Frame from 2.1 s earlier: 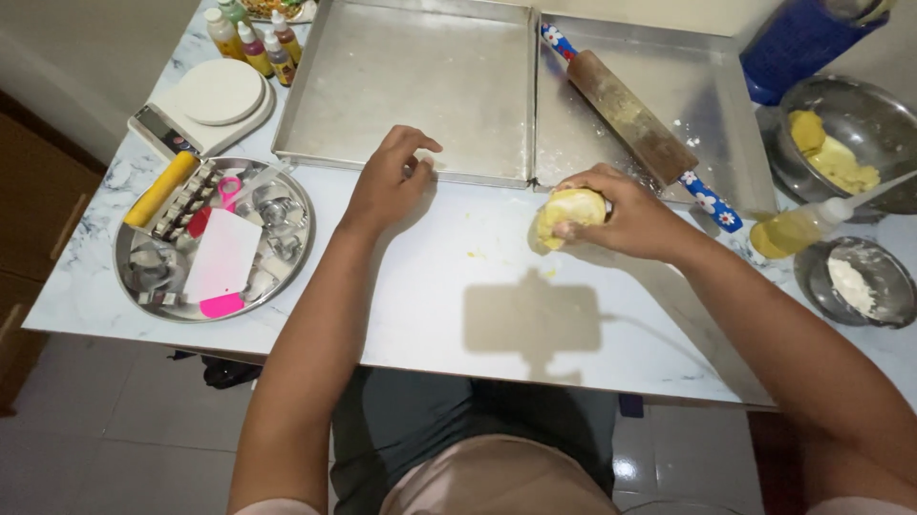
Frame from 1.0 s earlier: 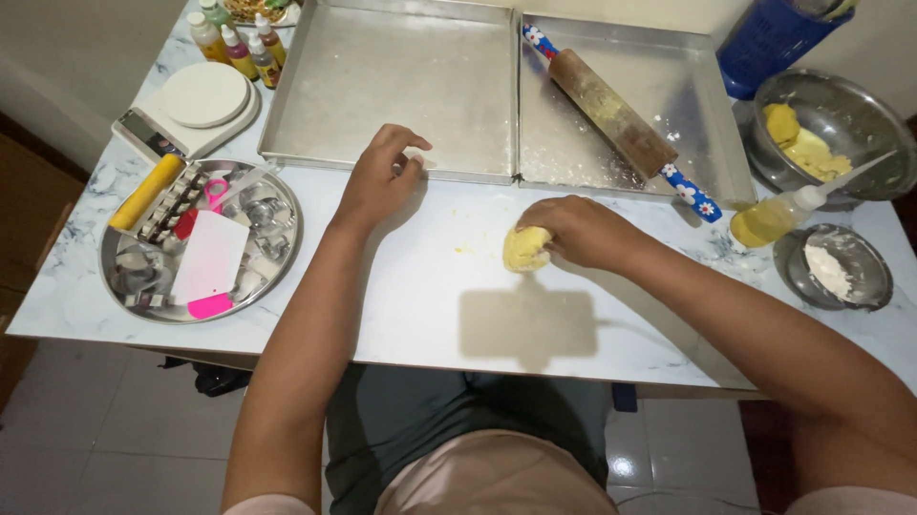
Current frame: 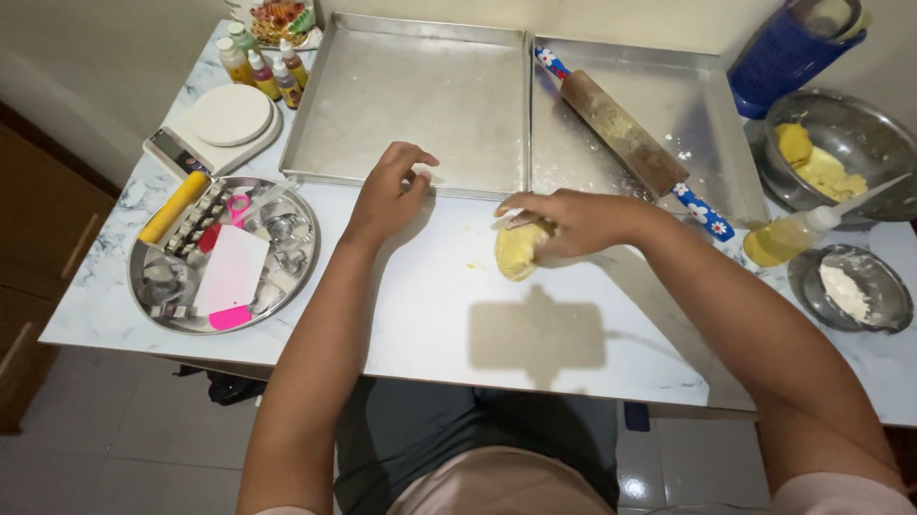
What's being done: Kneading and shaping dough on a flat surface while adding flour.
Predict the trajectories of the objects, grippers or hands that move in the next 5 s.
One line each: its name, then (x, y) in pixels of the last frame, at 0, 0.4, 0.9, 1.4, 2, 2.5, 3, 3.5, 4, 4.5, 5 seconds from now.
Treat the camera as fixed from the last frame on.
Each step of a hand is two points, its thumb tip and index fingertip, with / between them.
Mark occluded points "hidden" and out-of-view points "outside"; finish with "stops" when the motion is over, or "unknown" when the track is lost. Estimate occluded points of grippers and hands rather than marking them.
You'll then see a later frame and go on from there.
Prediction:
yellow dough ball: (520, 249) (525, 255) (517, 263) (507, 248) (458, 268) (471, 266) (476, 260) (503, 253) (477, 249) (469, 248) (460, 238)
right hand: (540, 256)/(499, 219) (548, 278)/(496, 226) (528, 288)/(501, 240) (508, 271)/(499, 224) (464, 285)/(454, 249) (486, 298)/(452, 222) (486, 279)/(471, 236) (516, 249)/(508, 230) (486, 278)/(466, 223) (482, 255)/(465, 236) (460, 245)/(454, 216)

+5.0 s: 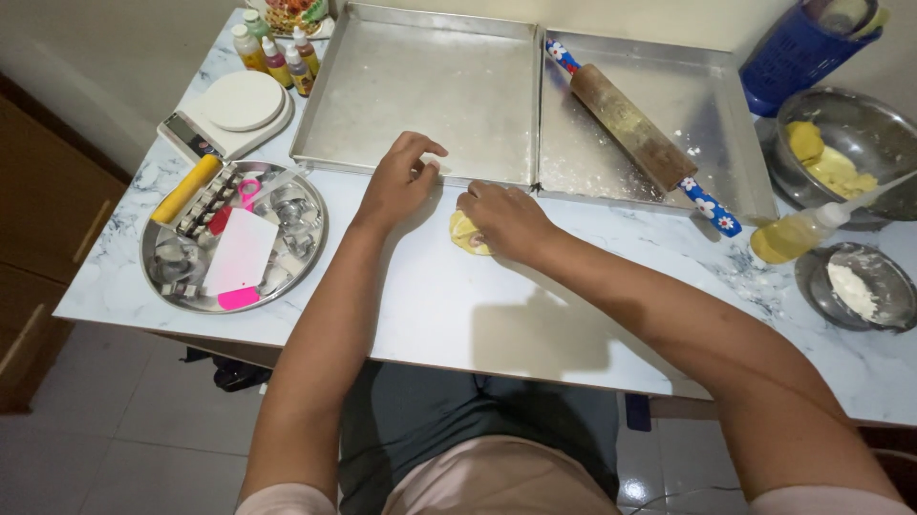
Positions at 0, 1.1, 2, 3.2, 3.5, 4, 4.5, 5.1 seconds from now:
yellow dough ball: (473, 232) (575, 222) (542, 209) (515, 232) (515, 257) (598, 190) (573, 220) (526, 245)
left hand: (433, 165)/(443, 155) (435, 167)/(444, 155) (435, 167)/(444, 156) (435, 168)/(444, 155) (437, 172)/(444, 157) (441, 177)/(449, 168) (451, 175)/(459, 171) (455, 175)/(460, 166)
right hand: (473, 238)/(467, 210) (581, 231)/(570, 199) (541, 218)/(537, 184) (521, 225)/(496, 221) (528, 255)/(496, 248) (601, 196)/(597, 161) (575, 225)/(566, 198) (551, 274)/(521, 221)

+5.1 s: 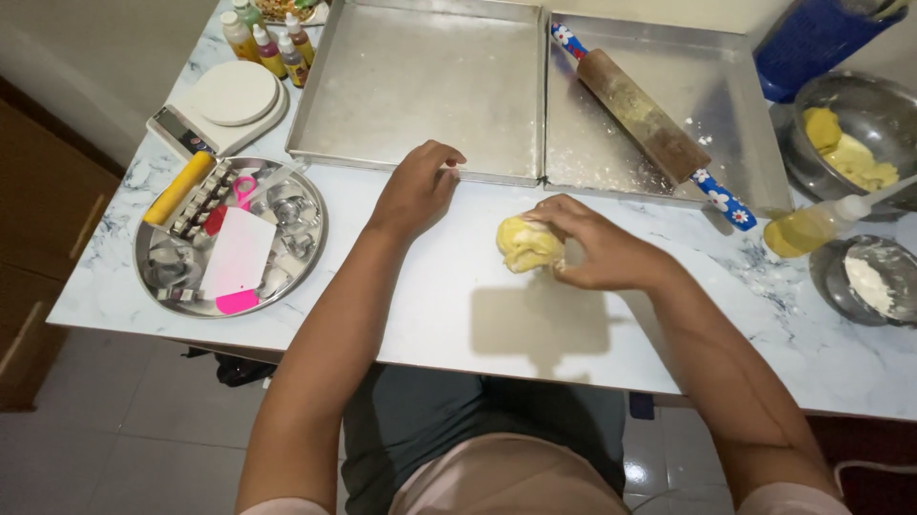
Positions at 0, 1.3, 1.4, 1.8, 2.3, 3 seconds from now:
right hand: (554, 273)/(523, 218) (535, 237)/(515, 223) (535, 234)/(513, 218) (541, 248)/(522, 223) (507, 250)/(498, 246) (537, 238)/(515, 215)

